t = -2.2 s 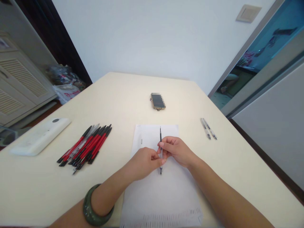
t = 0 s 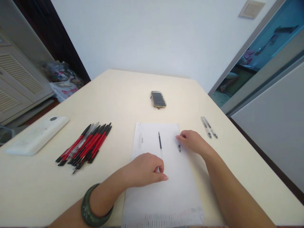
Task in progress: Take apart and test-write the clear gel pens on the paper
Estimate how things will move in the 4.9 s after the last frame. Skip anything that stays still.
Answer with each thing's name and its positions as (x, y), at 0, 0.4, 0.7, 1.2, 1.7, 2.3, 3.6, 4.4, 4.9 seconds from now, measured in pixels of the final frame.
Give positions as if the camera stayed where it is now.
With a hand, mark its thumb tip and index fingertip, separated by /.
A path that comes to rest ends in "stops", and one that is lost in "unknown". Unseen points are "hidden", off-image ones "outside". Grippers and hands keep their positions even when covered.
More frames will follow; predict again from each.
clear gel pen body with clicker: (179, 144) (180, 142) (180, 142) (180, 142) (180, 142) (180, 143) (160, 156) (161, 159) (161, 158)
black ink refill: (160, 142) (160, 142) (160, 142) (160, 142) (160, 142) (160, 142) (160, 142) (166, 140) (181, 127)
left hand: (167, 178)/(162, 177) (166, 178)/(160, 176) (165, 178)/(160, 176) (165, 179)/(160, 175) (165, 178)/(160, 175) (165, 178)/(160, 175) (164, 162)/(160, 164) (164, 166)/(159, 167) (165, 165)/(161, 165)
right hand: (179, 137)/(184, 143) (184, 133)/(188, 140) (186, 132)/(189, 139) (186, 132)/(189, 139) (185, 132)/(189, 139) (178, 140)/(184, 144) (168, 149)/(163, 150) (172, 145)/(168, 144) (181, 129)/(179, 127)

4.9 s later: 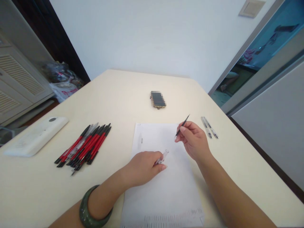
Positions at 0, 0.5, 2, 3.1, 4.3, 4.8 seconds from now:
black ink refill: (181, 127) (177, 131) (163, 150) (163, 149) stops
right hand: (181, 129)/(178, 127) (177, 133)/(176, 133) (146, 140)/(144, 139) (142, 140)/(144, 139) (154, 137)/(152, 137) (147, 138)/(147, 136)

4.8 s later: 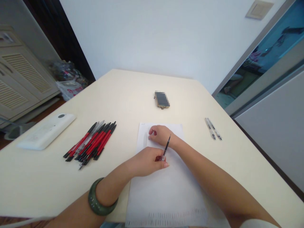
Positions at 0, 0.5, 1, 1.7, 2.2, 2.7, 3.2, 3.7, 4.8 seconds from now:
small metal pen spring: hidden hidden hidden (164, 127) (169, 125) (168, 132) (167, 136) (168, 138) (167, 135)
translucent pen grip section: (147, 139) (147, 139) (147, 139) (147, 139) (147, 139) (147, 139) (147, 139) (147, 135) (175, 116)
right hand: (151, 137)/(151, 135) (152, 139)/(153, 138) (153, 140)/(152, 140) (169, 128)/(164, 127) (175, 122)/(172, 123) (171, 129)/(167, 130) (172, 139)/(167, 135) (146, 140)/(155, 139) (173, 119)/(172, 122)

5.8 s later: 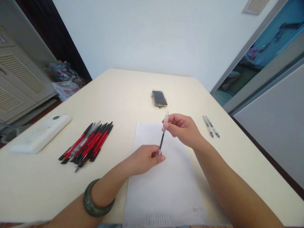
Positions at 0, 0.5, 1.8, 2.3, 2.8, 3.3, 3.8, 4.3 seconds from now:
clear gel pen body with clicker: (159, 153) (152, 145) (151, 143) (153, 142) stops
translucent pen grip section: (166, 120) (169, 128) (166, 132) stops
left hand: (164, 156)/(158, 160) (158, 144)/(153, 153) (157, 142)/(158, 145) (158, 144)/(156, 144) (156, 141)/(155, 147) stops
right hand: (165, 125)/(164, 126) (169, 130)/(168, 133) (174, 128)/(166, 128) (171, 130)/(167, 135) (172, 129)/(166, 131) (173, 128)/(168, 130) (173, 128)/(168, 128) (172, 129)/(169, 132)

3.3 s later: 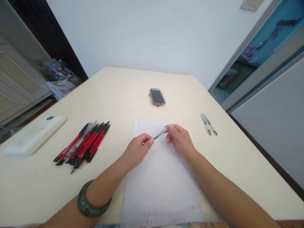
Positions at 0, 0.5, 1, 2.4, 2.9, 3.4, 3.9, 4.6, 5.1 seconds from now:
clear gel pen body with clicker: (152, 141) (153, 141) (153, 142) (151, 143) (162, 136) (189, 129) (191, 131) (161, 117) (154, 118)
left hand: (154, 139)/(152, 145) (155, 141)/(154, 146) (155, 141)/(154, 146) (154, 140)/(156, 145) (154, 139)/(156, 146) (153, 152)/(153, 138) unknown
right hand: (171, 127)/(167, 129) (172, 127)/(166, 127) (170, 128)/(167, 131) (166, 133)/(162, 127) (165, 139)/(162, 134) (201, 118)/(194, 117) (203, 119)/(196, 122) (162, 112)/(157, 117) (147, 120)/(145, 121)

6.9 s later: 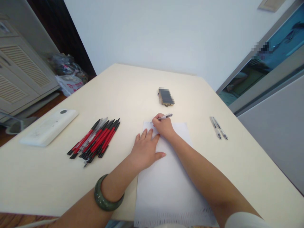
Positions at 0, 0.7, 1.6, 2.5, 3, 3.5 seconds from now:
clear gel pen body with clicker: (163, 118) (164, 118) hidden (199, 130) (206, 136) (206, 135)

